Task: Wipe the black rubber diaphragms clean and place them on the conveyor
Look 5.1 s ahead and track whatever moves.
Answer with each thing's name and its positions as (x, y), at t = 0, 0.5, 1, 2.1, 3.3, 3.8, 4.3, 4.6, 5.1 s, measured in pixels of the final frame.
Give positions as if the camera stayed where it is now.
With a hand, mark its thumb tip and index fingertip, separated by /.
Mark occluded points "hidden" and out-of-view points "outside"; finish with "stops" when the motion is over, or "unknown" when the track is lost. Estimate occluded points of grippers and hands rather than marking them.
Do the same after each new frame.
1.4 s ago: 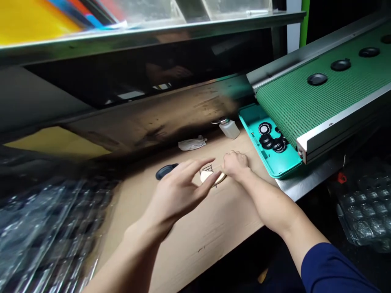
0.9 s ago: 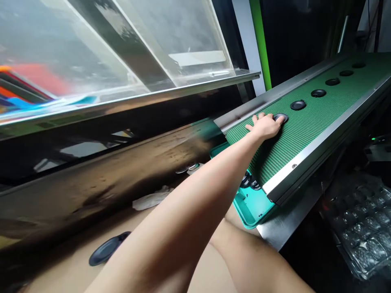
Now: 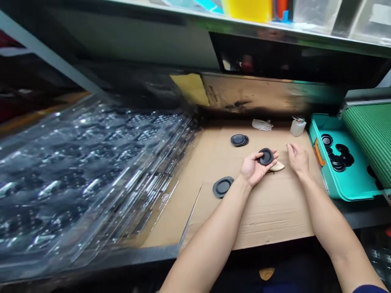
black rubber diaphragm: (265, 156) (266, 155) (269, 160) (272, 160) (267, 153) (268, 155) (265, 154) (267, 155) (269, 157)
small white cloth: (288, 146) (284, 148) (278, 159) (295, 152) (308, 109) (274, 154) (265, 160) (267, 156) (277, 158)
left hand: (263, 154)/(269, 148) (261, 149)/(269, 146) (265, 150)/(274, 152) (264, 148)/(278, 154) (258, 144)/(272, 147) (260, 143)/(276, 149) (260, 143)/(274, 151) (262, 143)/(272, 154) (262, 144)/(276, 151)
right hand: (288, 146)/(286, 146) (281, 146)/(284, 146) (274, 157)/(271, 158) (294, 149)/(292, 151) (304, 108)/(304, 110) (272, 153)/(269, 153) (268, 160)/(265, 162) (268, 157)/(266, 157) (276, 156)/(274, 157)

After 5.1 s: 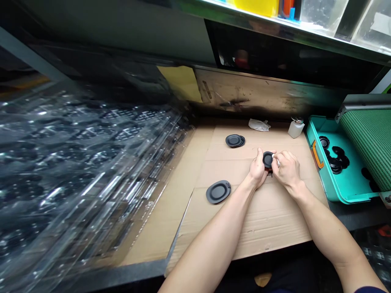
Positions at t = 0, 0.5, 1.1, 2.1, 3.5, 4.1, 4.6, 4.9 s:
left hand: (261, 145)/(275, 152) (261, 146)/(275, 153) (265, 146)/(273, 158) (257, 146)/(272, 153) (261, 146)/(270, 161) (263, 147)/(270, 161) (266, 147)/(271, 163) (260, 146)/(271, 157)
right hand: (274, 158)/(272, 159) (270, 163)/(268, 164) (271, 156)/(269, 157) (269, 166)/(267, 167) (272, 163)/(269, 164) (273, 162)/(271, 165) (274, 158)/(271, 160) (273, 163)/(270, 165)

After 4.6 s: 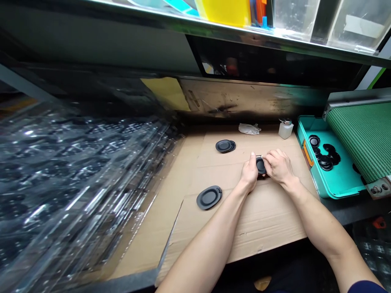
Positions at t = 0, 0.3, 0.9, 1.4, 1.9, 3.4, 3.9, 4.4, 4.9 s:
black rubber diaphragm: (261, 166) (257, 164) (247, 157) (257, 154) (258, 156) (254, 159) (257, 160) (251, 155) (251, 153)
cream half-round sponge: hidden hidden (272, 168) (252, 159) (253, 159) (257, 156) (264, 151) stops
small white cloth: (264, 158) (263, 160) (279, 163) (292, 165) stops
left hand: (255, 149)/(261, 164) (249, 148)/(262, 158) (240, 151)/(254, 147) (248, 149)/(260, 146) (248, 151)/(261, 148) (249, 151)/(259, 151) (251, 153)/(262, 153) (242, 151)/(254, 147) (244, 149)/(251, 143)
right hand: (264, 159)/(261, 161) (263, 164)/(261, 166) (270, 170)/(272, 162) (255, 164)/(253, 154) (255, 162)/(256, 153) (259, 157)/(261, 154) (263, 153)/(267, 153) (268, 151)/(270, 147) (266, 152)/(268, 149)

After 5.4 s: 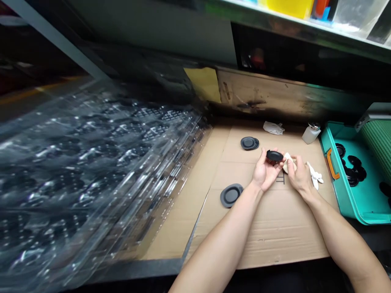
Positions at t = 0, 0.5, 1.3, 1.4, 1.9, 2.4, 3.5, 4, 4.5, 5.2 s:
black rubber diaphragm: (274, 156) (294, 170) (288, 166) (289, 166) (281, 162) (282, 164) (287, 168) (287, 166) (285, 169) (280, 161)
cream half-round sponge: (288, 161) (305, 207) stops
small white cloth: (315, 176) (311, 170) (319, 126) (317, 127) (304, 150) (289, 164) (294, 165) (290, 162) (290, 167) (305, 161)
left hand: (265, 148)/(276, 149) (288, 159)/(300, 165) (283, 155)/(294, 160) (283, 155)/(294, 161) (272, 151)/(284, 153) (278, 151)/(288, 156) (284, 155)/(294, 159) (281, 154)/(291, 159) (282, 156)/(290, 159) (272, 151)/(283, 155)
right hand: (289, 160)/(290, 157) (310, 171)/(310, 167) (321, 128)/(316, 126) (319, 129)/(315, 127) (301, 147)/(299, 145) (286, 163)/(284, 162) (289, 165)/(289, 164) (288, 164)/(292, 166) (290, 168)/(294, 170) (301, 161)/(302, 163)

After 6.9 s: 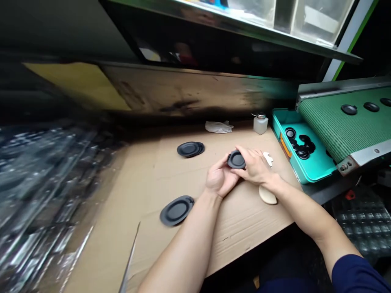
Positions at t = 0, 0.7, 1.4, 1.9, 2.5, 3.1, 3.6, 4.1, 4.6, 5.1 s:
black rubber diaphragm: (237, 160) (240, 159) outside hidden hidden hidden hidden hidden hidden hidden
black rubber diaphragm: (349, 109) (349, 109) (349, 109) (349, 109) (349, 109) (349, 106) (244, 167) (234, 160) (228, 158) (234, 158)
cream half-round sponge: (267, 195) (267, 195) (267, 195) (267, 195) (267, 195) (267, 195) (267, 195) (261, 173) (234, 155) (239, 148)
right hand: (235, 170)/(236, 148) (237, 170)/(239, 153) outside unknown

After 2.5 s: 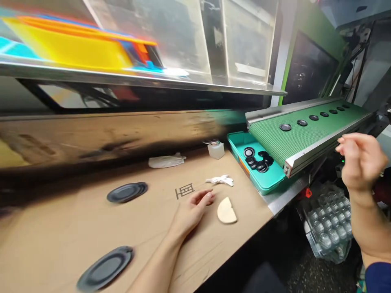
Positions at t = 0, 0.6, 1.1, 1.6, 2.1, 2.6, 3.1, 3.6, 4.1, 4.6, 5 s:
black rubber diaphragm: (285, 127) (283, 122) (187, 197) (176, 193) (167, 192) (176, 191) (177, 190) (179, 194) (176, 192) (179, 190) (182, 192)
cream half-round sponge: (227, 212) (227, 212) (227, 212) (209, 197) (174, 188) (181, 179) (184, 177) (196, 170) (189, 186) (186, 178) (198, 171)
left hand: (216, 191)/(214, 190) (210, 188)/(213, 188) (165, 185)/(193, 180) (163, 187)/(171, 179) (156, 188)/(165, 179) (166, 187)/(179, 176) (167, 187)/(180, 177) (164, 188)/(178, 179) (162, 186)/(177, 176) (169, 186)/(180, 178) (168, 186)/(182, 178)
right hand: (351, 138)/(344, 135) (277, 128)/(282, 118) (188, 204)/(174, 191) (202, 209)/(198, 198) (169, 201)/(166, 190) (178, 194)/(172, 188) (180, 194)/(176, 188) (190, 179)/(192, 166) (185, 194)/(183, 180) (182, 190)/(181, 180) (192, 176)/(195, 166)

